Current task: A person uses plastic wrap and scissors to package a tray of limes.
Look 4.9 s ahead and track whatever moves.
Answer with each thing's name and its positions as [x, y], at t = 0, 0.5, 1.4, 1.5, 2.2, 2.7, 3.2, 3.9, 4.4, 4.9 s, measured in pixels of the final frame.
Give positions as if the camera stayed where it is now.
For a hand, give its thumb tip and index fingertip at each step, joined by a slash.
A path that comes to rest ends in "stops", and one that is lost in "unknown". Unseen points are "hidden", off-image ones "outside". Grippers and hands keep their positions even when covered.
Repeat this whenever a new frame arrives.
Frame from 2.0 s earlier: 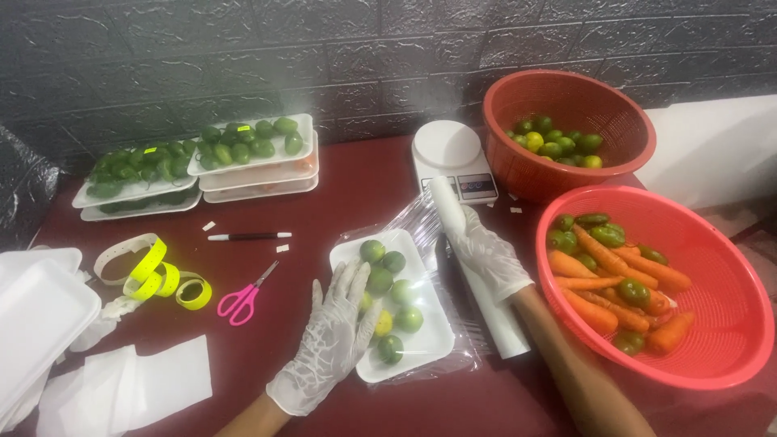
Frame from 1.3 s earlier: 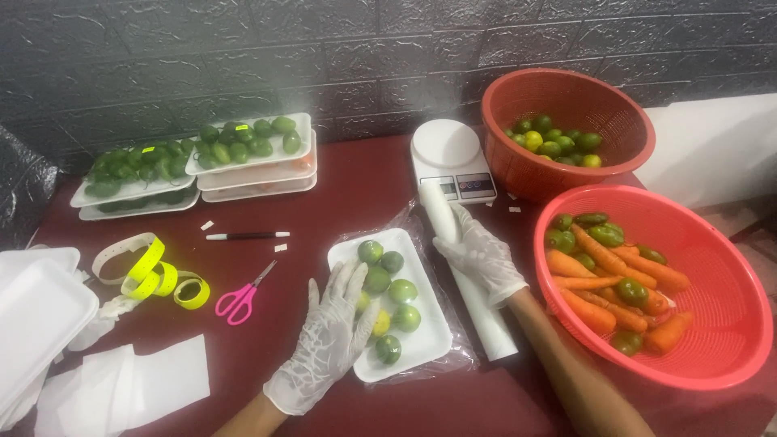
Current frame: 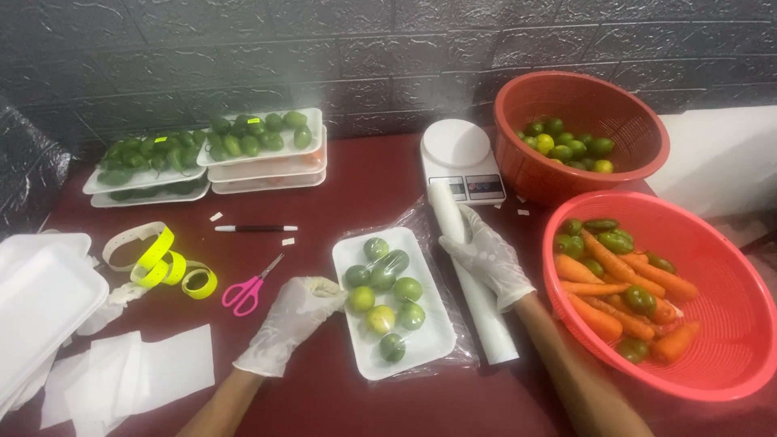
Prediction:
white foam tray of limes: [393, 302] [365, 300] stops
roll of plastic wrap: [471, 271] [448, 273] stops
left hand: [350, 302]/[343, 295] [319, 293]/[318, 291] [348, 245]/[349, 221] [350, 243]/[353, 222] [349, 234]/[349, 223] [338, 222]/[338, 214] [389, 225]/[390, 211] [391, 223]/[389, 201] [390, 226]/[394, 217] [362, 210]/[357, 219]
right hand: [438, 238]/[460, 206] [414, 238]/[438, 203] [420, 244]/[437, 211] stops

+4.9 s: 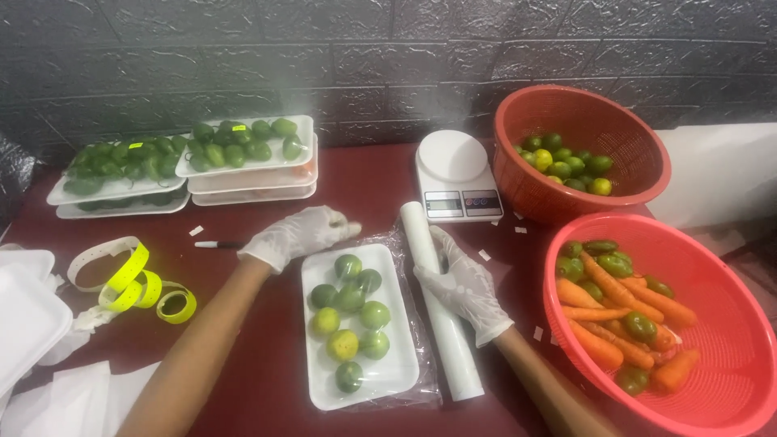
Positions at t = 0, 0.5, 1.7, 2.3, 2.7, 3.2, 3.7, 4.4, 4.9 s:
left hand: [356, 230]/[350, 238] [345, 244]/[344, 247] [367, 254]/[359, 253] [325, 268]/[325, 253] [332, 254]/[331, 245] [354, 257]/[351, 255] [370, 230]/[369, 227] [422, 253]/[404, 202] [408, 246]/[399, 211]

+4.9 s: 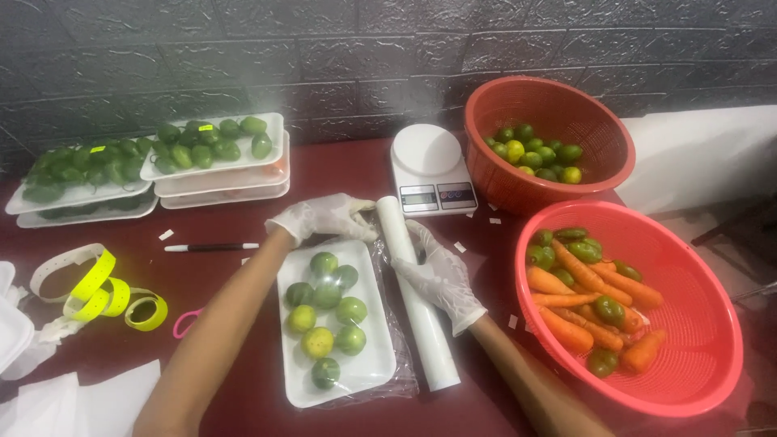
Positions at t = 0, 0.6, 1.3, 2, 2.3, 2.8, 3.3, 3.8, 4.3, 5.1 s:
left hand: [383, 241]/[375, 206] [345, 251]/[342, 239] [300, 253]/[301, 251] [287, 253]/[288, 249] [286, 261]/[283, 253] [362, 247]/[357, 217] [385, 258]/[389, 242] [361, 256]/[346, 195] [273, 405]/[287, 363] [296, 411]/[286, 371]
right hand: [394, 262]/[408, 224] [394, 263]/[411, 224] [394, 263]/[410, 225] [393, 263]/[409, 225] [393, 264]/[408, 225] [387, 260]/[408, 225] [391, 252]/[408, 223] [387, 261]/[408, 222] [392, 342]/[380, 324] [424, 364]/[418, 388]

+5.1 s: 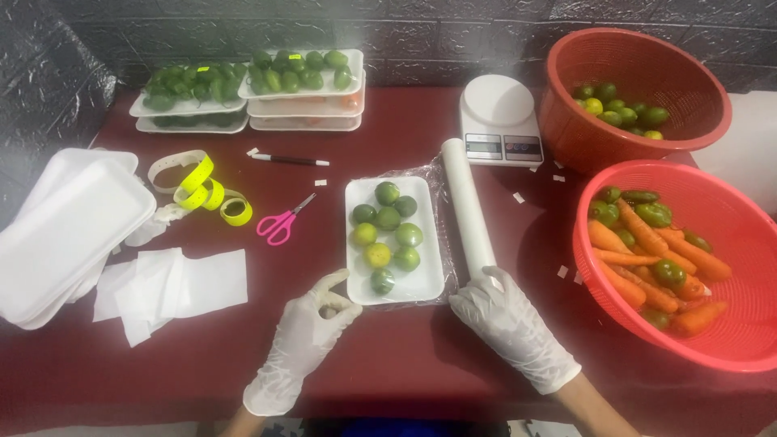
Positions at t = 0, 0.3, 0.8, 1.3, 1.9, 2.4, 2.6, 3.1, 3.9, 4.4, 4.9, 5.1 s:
left hand: [357, 308]/[350, 278] [351, 325]/[356, 305] [348, 325]/[358, 312] [351, 323]/[355, 318] [373, 334]/[367, 294] [356, 304]/[371, 295] [361, 305]/[367, 298] [409, 311]/[404, 297] [388, 298]/[407, 299] [421, 312]/[405, 308] [364, 189]/[361, 192] [354, 190]/[352, 187]
right hand: [473, 291]/[466, 310] [481, 283]/[463, 295] [492, 290]/[447, 280] [391, 307]/[362, 301] [390, 307]/[377, 300] [408, 310]/[400, 300] [424, 294]/[446, 308] [441, 307]/[428, 296] [469, 287]/[448, 270] [466, 284]/[453, 279] [458, 284]/[466, 264] [467, 231]/[480, 203]

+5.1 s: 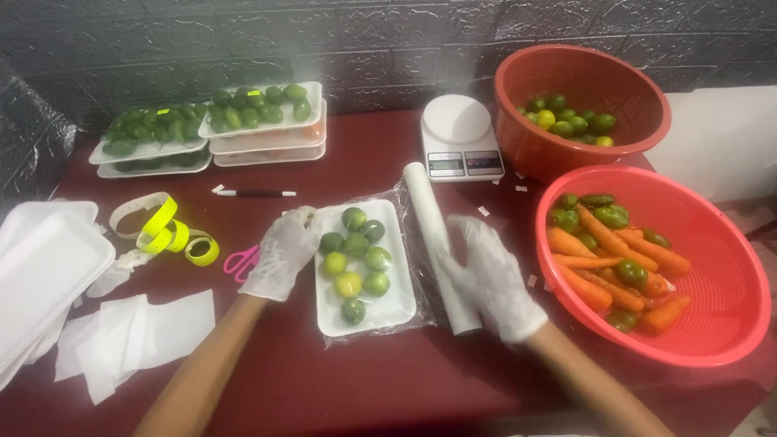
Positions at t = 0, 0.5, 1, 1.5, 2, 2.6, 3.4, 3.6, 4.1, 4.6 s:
left hand: [325, 219]/[322, 216] [327, 208]/[311, 188] [408, 217]/[450, 193] [412, 213]/[435, 195] [418, 212]/[440, 194] [444, 180]/[450, 177] [405, 216]/[428, 194] [438, 186]/[439, 193] [415, 216]/[438, 191] [416, 218]/[436, 195]
right hand: [436, 252]/[447, 222] [412, 219]/[432, 200] [424, 217]/[441, 202] [458, 181]/[425, 206] [456, 177]/[418, 209] [481, 237]/[437, 196] [406, 228]/[405, 224] [400, 219]/[397, 221] [421, 200]/[404, 218] [447, 186]/[410, 215]

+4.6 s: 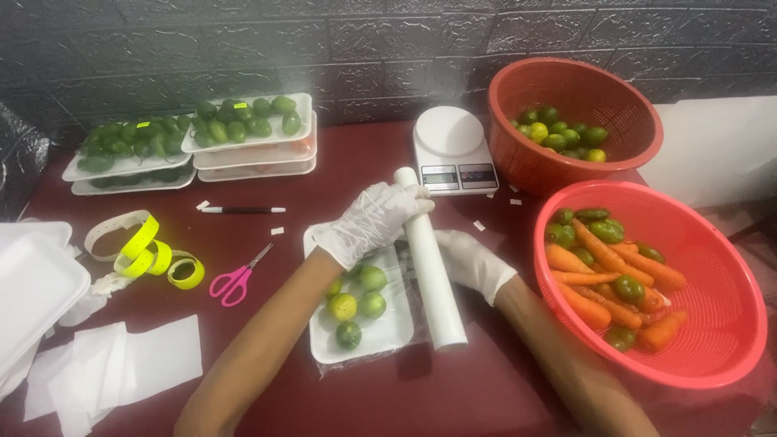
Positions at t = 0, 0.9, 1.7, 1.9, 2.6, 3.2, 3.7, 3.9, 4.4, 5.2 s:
white foam tray of limes: [357, 290] [357, 290] [357, 290] [357, 290] [357, 290] [357, 288] [356, 290] [355, 294] [355, 319] [363, 328]
roll of plastic wrap: [430, 256] [439, 260] [432, 263] [434, 263] [439, 262] [438, 265] [434, 265] [434, 261] [384, 246] [356, 240]
left hand: [407, 236]/[427, 212] [396, 251]/[425, 180] [405, 280]/[408, 258] [415, 287]/[411, 267] [425, 293]/[422, 241] [381, 245]/[380, 207] [342, 215]/[336, 220] [331, 227]/[327, 227] [285, 297]/[285, 288] [248, 294]/[237, 285]
right hand: [439, 205]/[401, 233] [403, 243]/[408, 246] [394, 268]/[405, 249] [403, 266]/[408, 252] [408, 254]/[398, 243] [410, 253]/[406, 239] [402, 258]/[420, 235] [402, 280]/[417, 232] [408, 269]/[402, 223] [407, 236]/[415, 233]

